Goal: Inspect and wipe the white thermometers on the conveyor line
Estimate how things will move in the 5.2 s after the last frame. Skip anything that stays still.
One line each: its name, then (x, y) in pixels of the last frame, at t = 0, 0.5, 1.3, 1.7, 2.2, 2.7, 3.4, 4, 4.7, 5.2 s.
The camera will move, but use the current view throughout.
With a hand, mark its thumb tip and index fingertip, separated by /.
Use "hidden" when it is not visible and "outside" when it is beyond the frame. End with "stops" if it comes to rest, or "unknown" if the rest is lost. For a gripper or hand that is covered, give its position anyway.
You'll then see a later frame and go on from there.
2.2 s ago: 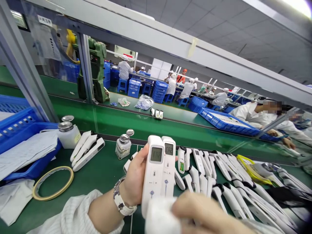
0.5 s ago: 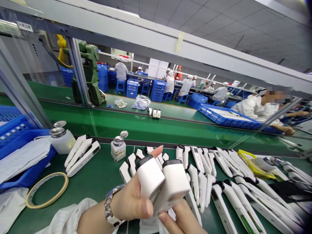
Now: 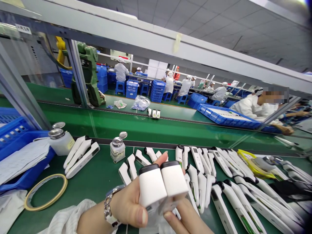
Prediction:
white infrared thermometer: (152, 192) (151, 186) (150, 186) (154, 190) (155, 191) (156, 191) (156, 187) (160, 187) (154, 183) (158, 183)
white infrared thermometer: (174, 187) (163, 182) (160, 186) (165, 190) (166, 190) (167, 191) (173, 187) (177, 187) (184, 184) (182, 185)
left hand: (144, 216)/(166, 155) (153, 164)/(148, 148) (159, 163)/(149, 150) (153, 158)/(160, 156) (155, 162)/(158, 153) (156, 162)/(159, 153) (163, 166)/(163, 158) (164, 172)/(167, 159) (160, 163)/(156, 147) (162, 163)/(159, 151)
right hand: (165, 213)/(158, 190) (163, 207)/(164, 180) unknown

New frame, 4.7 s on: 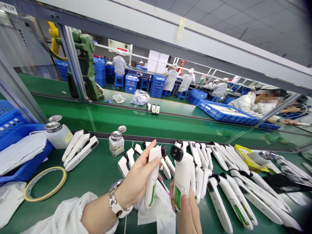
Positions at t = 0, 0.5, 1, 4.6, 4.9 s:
white infrared thermometer: (153, 175) (157, 176) (157, 182) hidden hidden
white infrared thermometer: (219, 203) (219, 203) (219, 203) hidden (156, 181)
left hand: (160, 156)/(155, 141) (162, 157)/(159, 144) (164, 158)/(164, 156) unknown
right hand: (175, 198)/(181, 179) (177, 190)/(178, 179) (177, 193)/(175, 175) unknown

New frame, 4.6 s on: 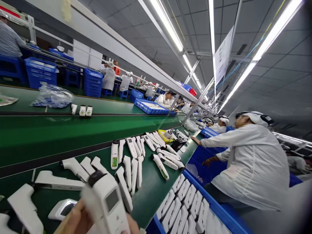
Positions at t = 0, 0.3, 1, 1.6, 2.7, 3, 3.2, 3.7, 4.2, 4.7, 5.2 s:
white infrared thermometer: hidden (62, 217) (67, 227) (69, 228) (74, 218) (75, 220) (69, 223) (81, 217) (84, 215) (76, 209) (78, 212)
white infrared thermometer: hidden hidden (98, 208) (96, 210) (89, 213) (94, 212) (98, 208) (102, 205) (104, 205) (109, 200) (107, 203)

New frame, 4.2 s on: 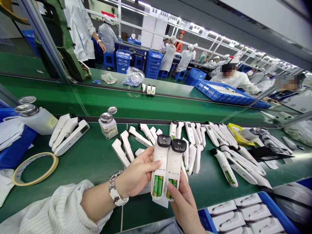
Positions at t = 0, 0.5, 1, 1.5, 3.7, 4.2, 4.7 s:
white infrared thermometer: (160, 166) (155, 159) (157, 163) (152, 164) hidden hidden (152, 203)
white infrared thermometer: (175, 169) (178, 168) (175, 169) (175, 171) hidden hidden (173, 205)
white wiping cloth: (159, 201) (159, 201) (159, 201) (159, 201) (86, 120) (91, 121) hidden
left hand: (164, 159)/(166, 146) (158, 153)/(158, 140) (164, 159)/(163, 151) (165, 162)/(162, 149) unknown
right hand: (170, 179)/(169, 166) (176, 177)/(173, 166) (178, 179)/(177, 163) (179, 175)/(171, 165) (105, 112)/(100, 110) (104, 118)/(101, 118) (131, 129)/(117, 131)

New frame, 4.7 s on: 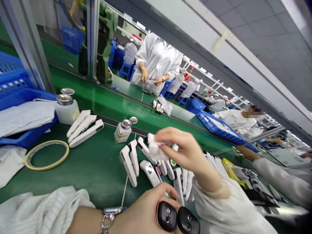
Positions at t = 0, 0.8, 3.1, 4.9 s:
white infrared thermometer: (167, 216) (169, 227) (170, 227) hidden
white infrared thermometer: (188, 222) hidden hidden (166, 181)
white wiping cloth: (156, 148) (172, 209) outside (196, 192)
left hand: outside/(178, 202) outside/(180, 183) outside/(180, 191) (178, 207)/(211, 217)
right hand: (161, 145)/(152, 144) (180, 224)/(167, 226) outside (163, 187)/(155, 182)

